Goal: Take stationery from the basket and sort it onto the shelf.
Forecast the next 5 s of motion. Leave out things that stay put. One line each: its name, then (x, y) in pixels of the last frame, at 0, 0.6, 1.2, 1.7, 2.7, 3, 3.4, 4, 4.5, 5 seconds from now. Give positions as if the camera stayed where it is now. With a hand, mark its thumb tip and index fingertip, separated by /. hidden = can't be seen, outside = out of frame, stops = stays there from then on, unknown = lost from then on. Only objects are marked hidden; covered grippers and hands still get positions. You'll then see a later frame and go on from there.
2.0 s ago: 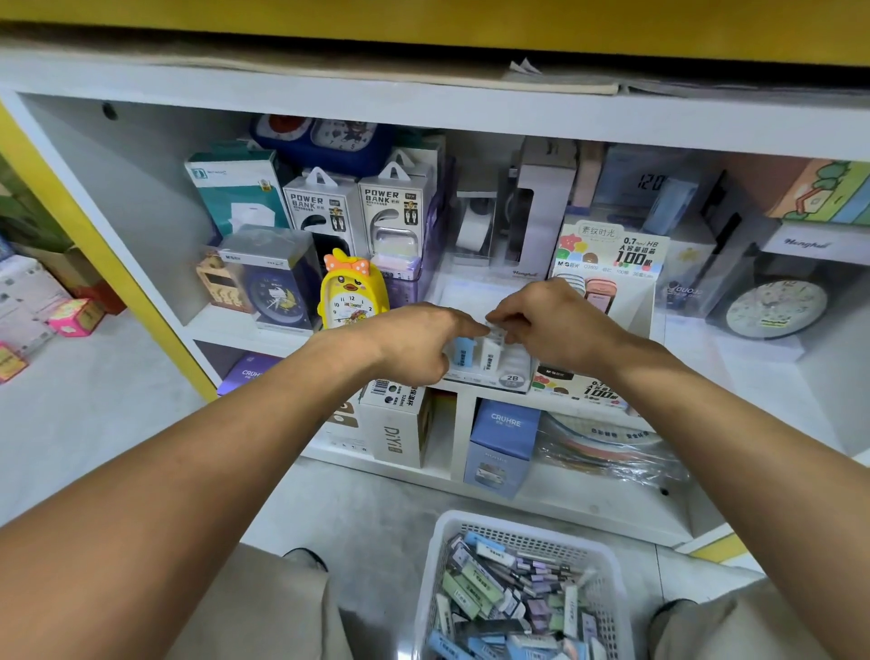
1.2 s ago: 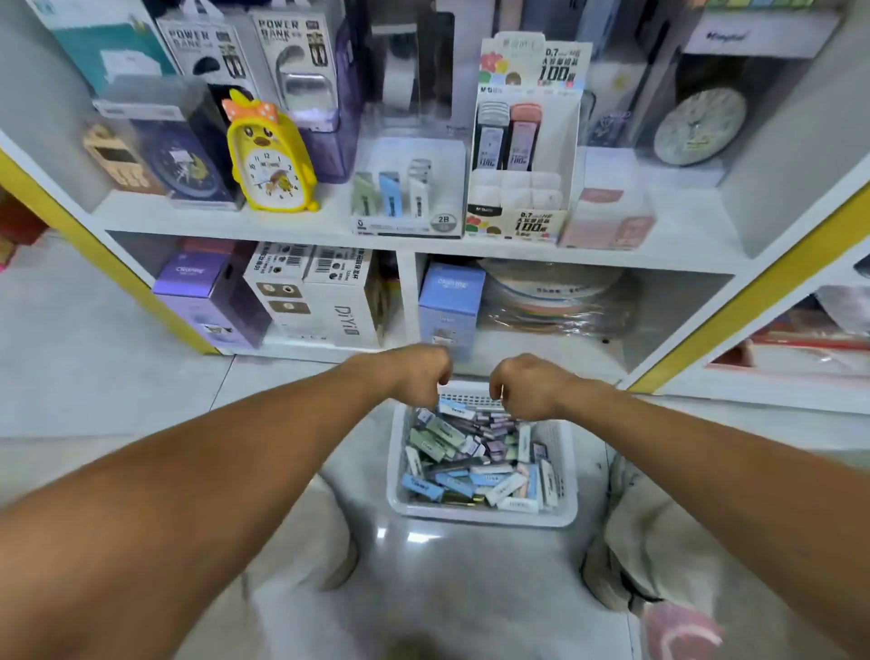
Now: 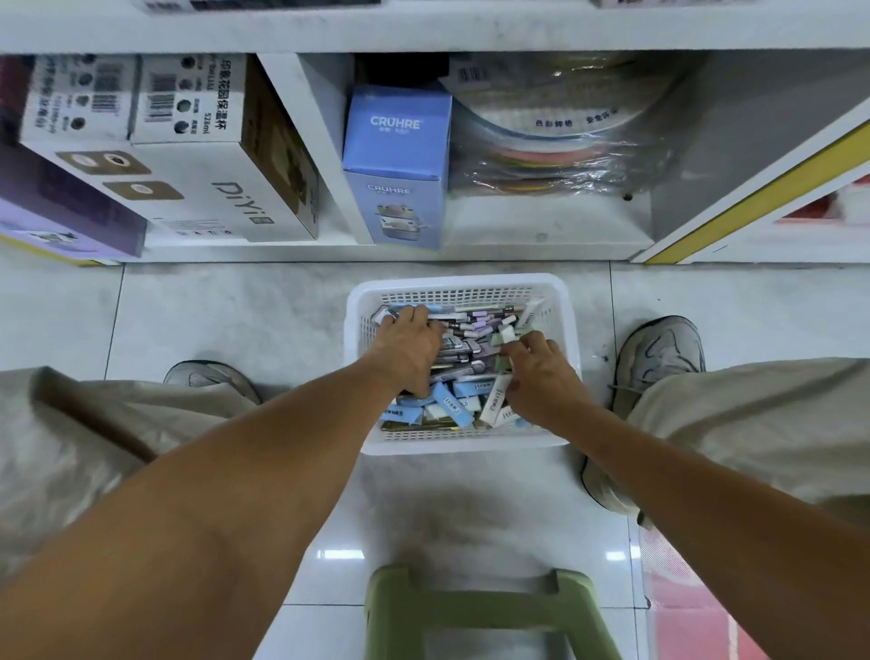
bunch of pencil lead cases: hidden (462, 355) (441, 308) (459, 37) outside outside outside outside outside outside
pink-capped lead case: hidden hidden (440, 354) (480, 190) outside hidden hidden hidden hidden hidden
white-capped lead case: hidden hidden (473, 272) outside hidden hidden outside hidden outside outside
left hand: (421, 391)/(431, 332) (439, 394)/(439, 355) (455, 337)/(458, 313) (504, 101)/(530, 57) outside outside outside outside outside outside
right hand: (519, 380)/(508, 349) (513, 379)/(505, 347) (506, 328)/(487, 307) (572, 62)/(558, 30) outside unknown

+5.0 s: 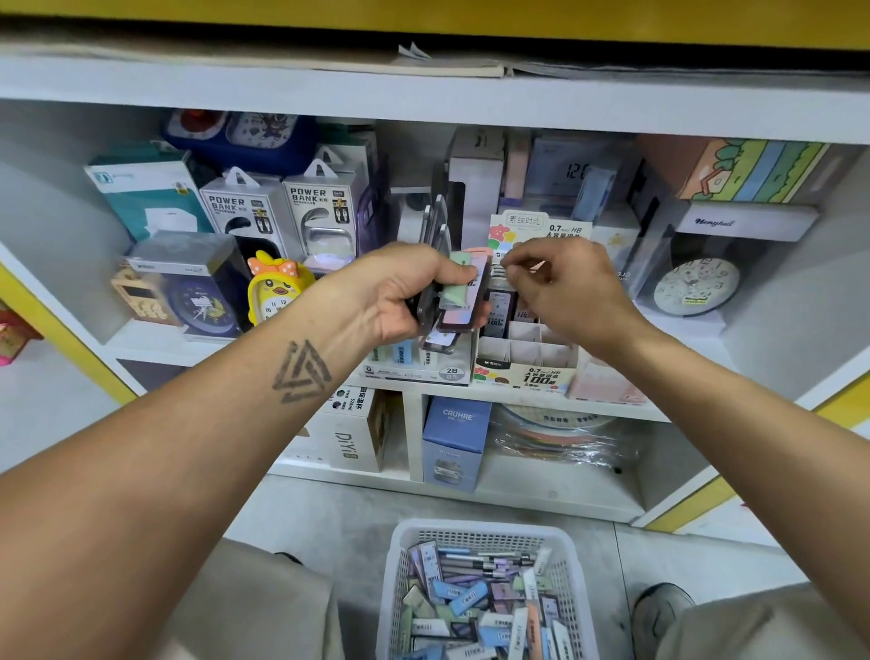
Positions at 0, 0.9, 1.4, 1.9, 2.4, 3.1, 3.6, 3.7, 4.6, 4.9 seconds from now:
bunch of pencil lead cases: (447, 282) (453, 286) (463, 288) (429, 256) (443, 261) (350, 229) (306, 261) (299, 265) (296, 277) (302, 275)
pink-capped lead case: (466, 288) (550, 284) (529, 301) hidden hidden hidden hidden hidden hidden hidden
white-capped lead case: hidden (463, 308) (474, 315) (541, 279) (499, 313) (494, 318) hidden hidden hidden hidden
small green lead case: (455, 283) (462, 290) (473, 295) (451, 277) (470, 289) (455, 257) (396, 294) (384, 308) (372, 332) hidden
left hand: (474, 287)/(481, 287) (476, 291)/(472, 283) (491, 301)/(488, 290) (461, 271)/(469, 269) (477, 289)/(476, 282) (393, 247)/(389, 243) (332, 286)/(344, 287) (326, 290)/(338, 289) (326, 303)/(325, 289) (341, 307)/(344, 292)
right hand: (512, 264)/(502, 269) (565, 262)/(569, 248) (542, 275)/(532, 267) (561, 239)/(561, 226) (512, 288)/(508, 285) (482, 262)/(460, 249) (410, 283)/(403, 272) (397, 295)/(390, 287) (381, 314)/(368, 315) (363, 274)/(354, 264)

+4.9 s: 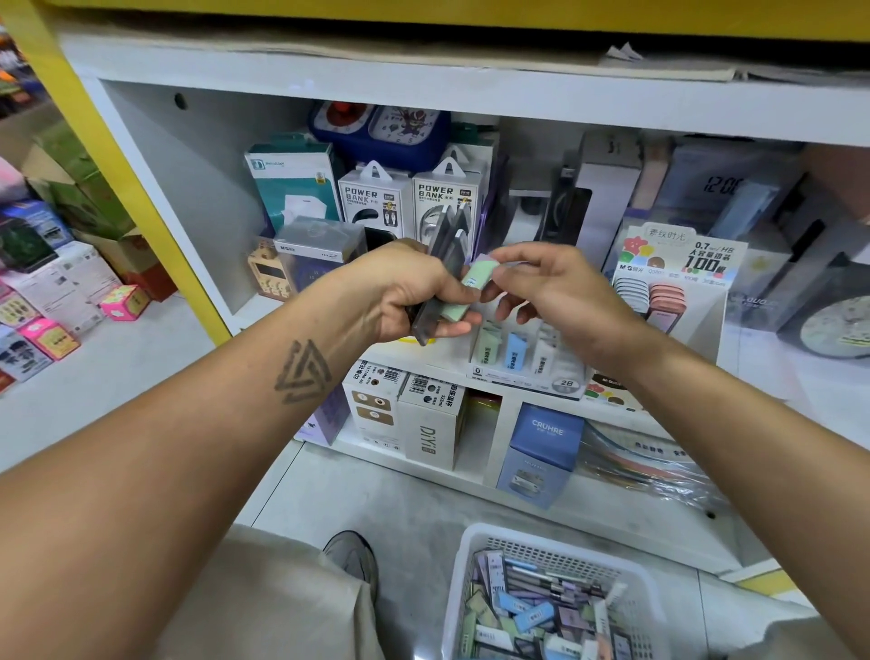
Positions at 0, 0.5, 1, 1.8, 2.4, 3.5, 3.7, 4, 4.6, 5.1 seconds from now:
bunch of pencil lead cases: (438, 272) (437, 269) (429, 264) (488, 261) (569, 246) (624, 266) hidden hidden hidden hidden
small green lead case: (469, 287) (487, 290) (502, 307) hidden hidden hidden hidden hidden hidden hidden
white-capped lead case: hidden hidden hidden (513, 273) (696, 292) (642, 337) hidden hidden hidden hidden
white-capped lead case: hidden hidden hidden hidden hidden (693, 292) (707, 296) (680, 329) (650, 368) (650, 368)
white-capped lead case: hidden hidden hidden hidden hidden hidden (580, 253) (600, 270) (623, 309) (648, 311)
left hand: (472, 307)/(475, 293) (473, 299)/(476, 281) (471, 267)/(459, 272) (530, 291)/(536, 288) (606, 279)/(610, 272) (672, 293)/(668, 299) (619, 264)/(620, 290) (629, 261)/(621, 275) (636, 309)/(640, 308) (642, 349)/(661, 317)
right hand: (495, 277)/(485, 266) (514, 279)/(512, 267) (511, 304)/(502, 283) (538, 239)/(529, 263) (733, 273)/(736, 249) (692, 252)/(680, 265) (700, 265)/(706, 249) (668, 301)/(655, 276) (679, 277)/(678, 258) (686, 279)/(684, 266)

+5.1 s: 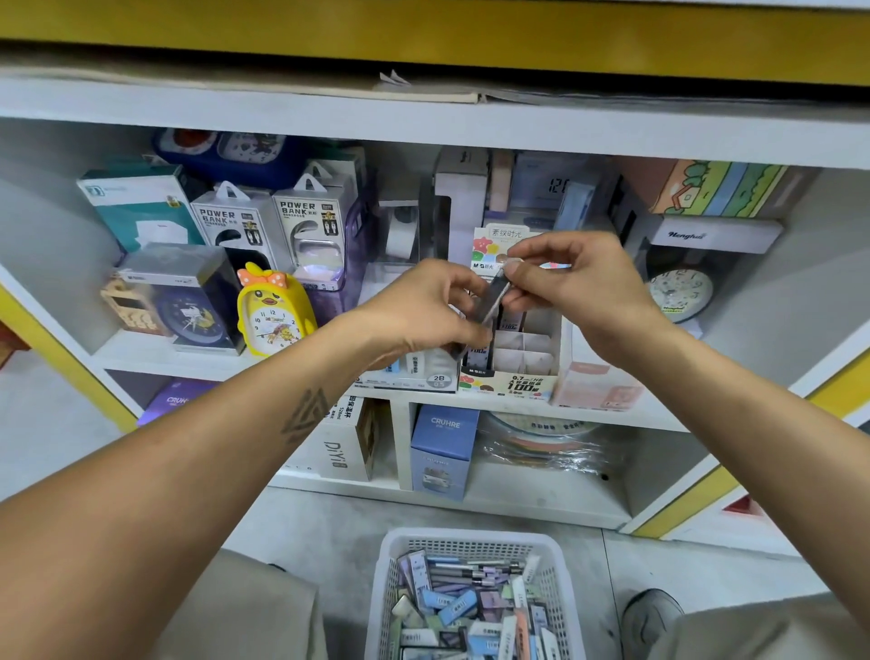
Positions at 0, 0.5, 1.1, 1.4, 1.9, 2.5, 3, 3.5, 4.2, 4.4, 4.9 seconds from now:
white-capped lead case: (489, 302) (488, 308) (479, 343) stops
left hand: (484, 338)/(498, 307) (454, 312)/(475, 273) (443, 328)/(482, 285) (447, 354)/(473, 342) (434, 612)/(434, 580) outside/(453, 617) outside/(453, 608) outside/(504, 586) (494, 643)/(497, 611) (485, 645)/(491, 616) (491, 644)/(482, 630)
right hand: (510, 271)/(511, 259) (504, 289)/(506, 269) (503, 319)/(485, 311) (511, 355)/(487, 354) (518, 604)/(510, 579) (508, 649)/(524, 605) (509, 646)/(513, 604) (524, 615)/(530, 595) (509, 632)/(514, 604) (510, 631)/(520, 598) (517, 625)/(516, 603)

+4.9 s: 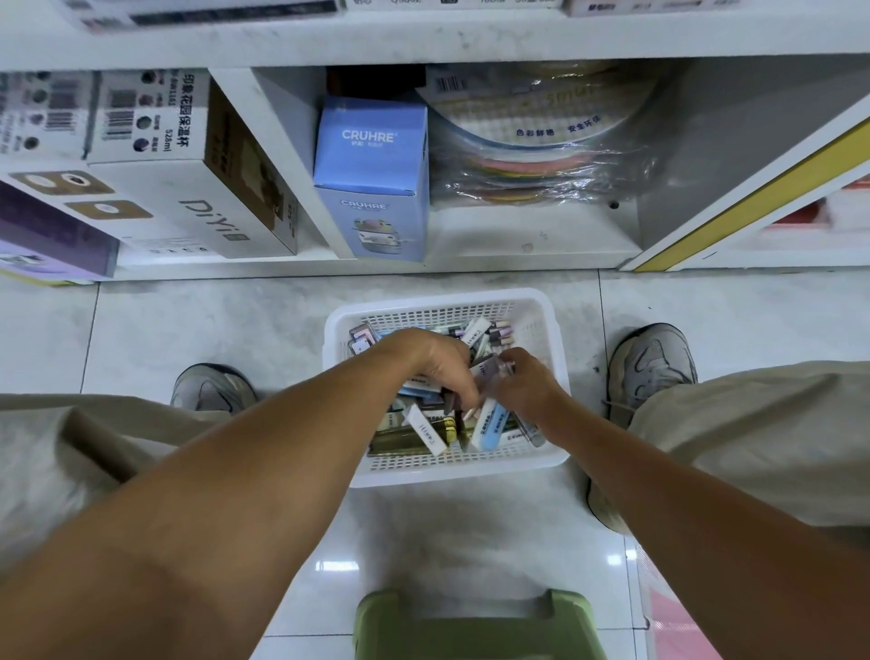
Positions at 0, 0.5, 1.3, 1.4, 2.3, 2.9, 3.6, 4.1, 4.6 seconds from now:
bunch of pink and white lead cases: (487, 373) (492, 370) (463, 335) (467, 328) (458, 267) hidden hidden hidden hidden
small pink lead case: hidden hidden (469, 354) (474, 347) (506, 262) hidden hidden outside outside
left hand: (470, 406)/(459, 392) (467, 407)/(471, 367) (452, 388)/(462, 348) (457, 385)/(467, 344) (484, 340)/(511, 253) unknown
right hand: (498, 382)/(498, 360) (515, 395)/(498, 353) (512, 372)/(495, 336) (512, 371)/(491, 340) (556, 206)/(520, 230) unknown

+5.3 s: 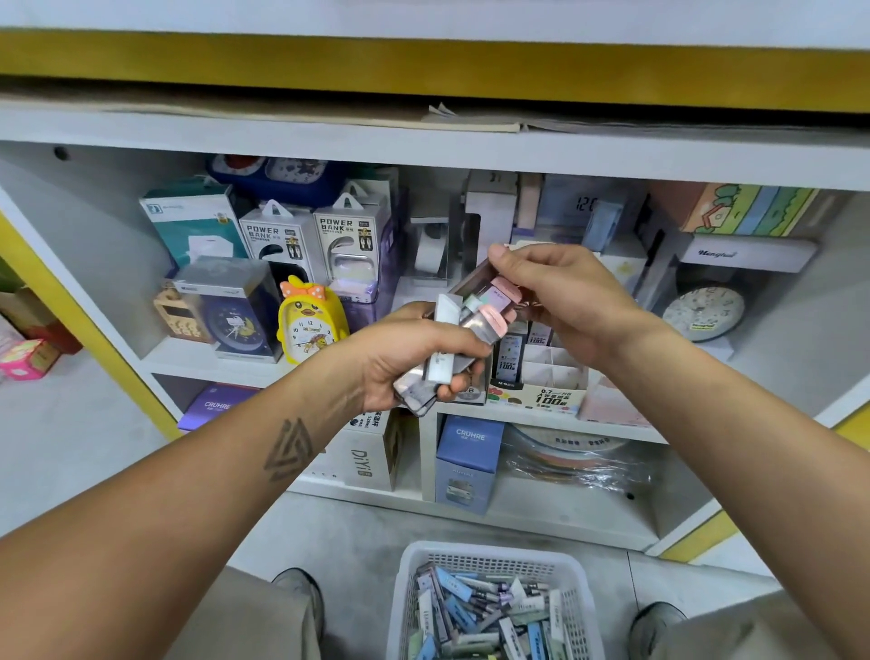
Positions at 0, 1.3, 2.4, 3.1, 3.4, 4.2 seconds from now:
bunch of pink and white lead cases: (451, 343) (387, 298) (467, 310) (462, 319) (474, 325) (480, 326)
pink-capped lead case: (491, 299) (487, 307) (557, 311) (545, 333) (540, 338) (543, 347)
pink-capped dark lead case: (474, 279) hidden hidden hidden hidden (530, 322)
left hand: (487, 357)/(487, 344) (421, 301)/(416, 293) (500, 312)/(501, 307) (494, 326)/(495, 316) (506, 338)/(505, 330) (508, 306)/(509, 317)
right hand: (490, 250)/(490, 278) (520, 300)/(496, 282) (573, 288)/(559, 274) (560, 312)/(548, 299) (552, 300)/(541, 299) (566, 289)/(560, 283)

